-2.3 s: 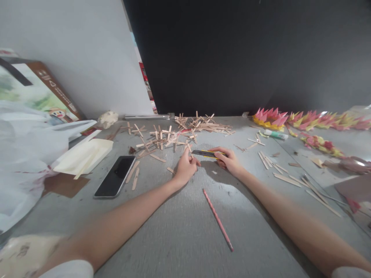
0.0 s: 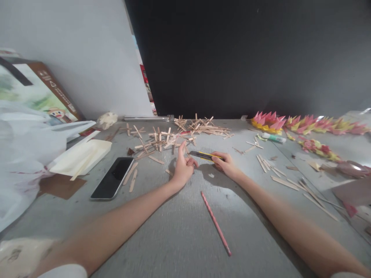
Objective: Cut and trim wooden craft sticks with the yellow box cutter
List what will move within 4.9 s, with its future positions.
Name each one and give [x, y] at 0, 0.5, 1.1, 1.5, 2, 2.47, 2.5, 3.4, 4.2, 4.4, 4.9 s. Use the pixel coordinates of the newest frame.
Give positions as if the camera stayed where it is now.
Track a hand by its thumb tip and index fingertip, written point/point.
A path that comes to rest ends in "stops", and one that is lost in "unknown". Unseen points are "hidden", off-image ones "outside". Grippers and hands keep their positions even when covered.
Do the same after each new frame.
left hand: [194, 159]/[184, 143] [196, 159]/[184, 145] [194, 160]/[188, 144] [193, 160]/[190, 145] [193, 161]/[192, 146] [194, 161]/[192, 145] [194, 161]/[192, 145] [195, 160]/[187, 142] [197, 160]/[194, 148] [199, 159]/[194, 148] [198, 160]/[182, 144]
right hand: [211, 157]/[209, 161] [211, 160]/[204, 156] [212, 162]/[204, 156] [212, 159]/[205, 155] [214, 156]/[206, 154] stops

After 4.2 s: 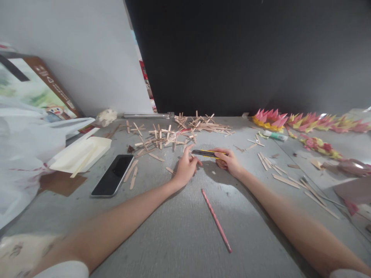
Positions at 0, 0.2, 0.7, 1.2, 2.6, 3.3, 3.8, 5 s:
left hand: [197, 158]/[194, 145] [199, 156]/[194, 146] [199, 158]/[182, 141] [198, 157]/[179, 142] [196, 157]/[187, 140] [196, 158]/[188, 141] [195, 159]/[190, 140] [196, 156]/[187, 142]

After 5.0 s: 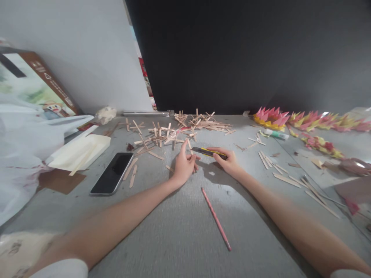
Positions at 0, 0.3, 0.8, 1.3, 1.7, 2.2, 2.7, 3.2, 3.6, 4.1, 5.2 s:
yellow box cutter: [210, 152] [210, 152] [210, 152] [211, 152] [211, 151] [217, 149] [216, 145] stops
wooden craft stick: [190, 145] [190, 145] [190, 145] [191, 145] [191, 145] [194, 149] [192, 150] [197, 151] [197, 154] [193, 150] [194, 147]
left hand: [195, 155]/[187, 140] [195, 155]/[188, 140] [195, 156]/[190, 142] [196, 157]/[192, 143] [196, 157]/[192, 143] [196, 159]/[194, 144] [196, 154]/[196, 148] [196, 153]/[199, 154] [198, 150]/[197, 156] [196, 150]/[194, 156] [197, 150]/[192, 159]
right hand: [213, 154]/[206, 151] [212, 154]/[206, 151] [215, 151]/[207, 150] [216, 150]/[207, 149] [217, 149]/[209, 150] [222, 146]/[215, 146] [220, 143]/[216, 145] [219, 143]/[217, 146] stops

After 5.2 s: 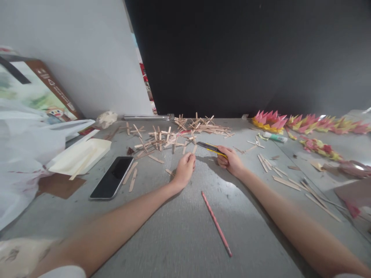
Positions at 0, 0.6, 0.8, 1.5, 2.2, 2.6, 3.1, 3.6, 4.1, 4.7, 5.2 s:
yellow box cutter: [213, 149] [213, 149] [213, 150] [206, 160] [202, 161] stops
wooden craft stick: [194, 151] [195, 151] [196, 151] [201, 158] [206, 161] stops
left hand: [197, 154]/[192, 163] [198, 153]/[195, 161] [198, 154]/[197, 162] [203, 157]/[200, 166] [206, 162]/[204, 171] [206, 162]/[204, 171] [205, 163]/[203, 172] [206, 162]/[204, 169] [207, 162]/[204, 171] stops
right hand: [218, 147]/[218, 151] [217, 148]/[216, 151] [217, 148]/[215, 151] [205, 164]/[202, 158] [208, 162]/[205, 165] [207, 163]/[206, 165] stops

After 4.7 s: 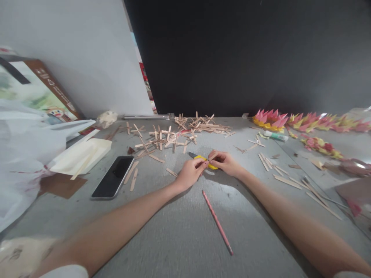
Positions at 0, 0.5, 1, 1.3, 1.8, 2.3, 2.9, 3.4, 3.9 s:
wooden craft stick: [209, 160] [209, 159] [208, 157] [199, 151] [200, 151] [200, 151] [201, 151] [200, 151] [202, 165]
left hand: [209, 162]/[205, 171] [208, 162]/[207, 170] [206, 159]/[204, 167] [199, 153]/[198, 162] [199, 154]/[199, 161] [201, 154]/[200, 161] [201, 155]/[200, 162] [201, 156]/[200, 162] [204, 162]/[204, 168]
right hand: [209, 161]/[210, 164] [209, 162]/[210, 164] [208, 162]/[209, 163] [208, 162]/[208, 164] [208, 161]/[208, 163] [208, 161]/[208, 163] [207, 162]/[208, 164] [211, 158]/[210, 163] [216, 156]/[212, 161]

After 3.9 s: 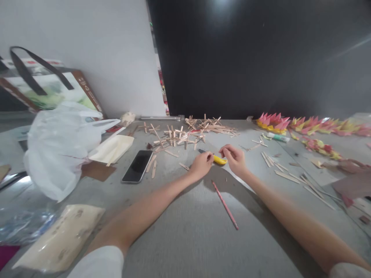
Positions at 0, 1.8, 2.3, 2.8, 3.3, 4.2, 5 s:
wooden craft stick: [211, 158] [208, 167] stops
beige tissue pack: [63, 236] [78, 231] [135, 208] [131, 211] [140, 209] [126, 207] [101, 225]
white tissue sheet: hidden hidden hidden hidden hidden [117, 197] [177, 208]
left hand: [213, 156]/[212, 161] [59, 252]/[56, 259] [115, 201]/[127, 202] [118, 189]/[124, 186] [134, 178]/[140, 178] [117, 183]/[122, 183] [166, 194]/[157, 159]
right hand: [224, 150]/[220, 154] [225, 165]/[222, 169] [158, 209]/[152, 206] [132, 216]/[136, 206] [143, 206]/[146, 208] [138, 175]/[139, 180] [155, 185]/[169, 193]

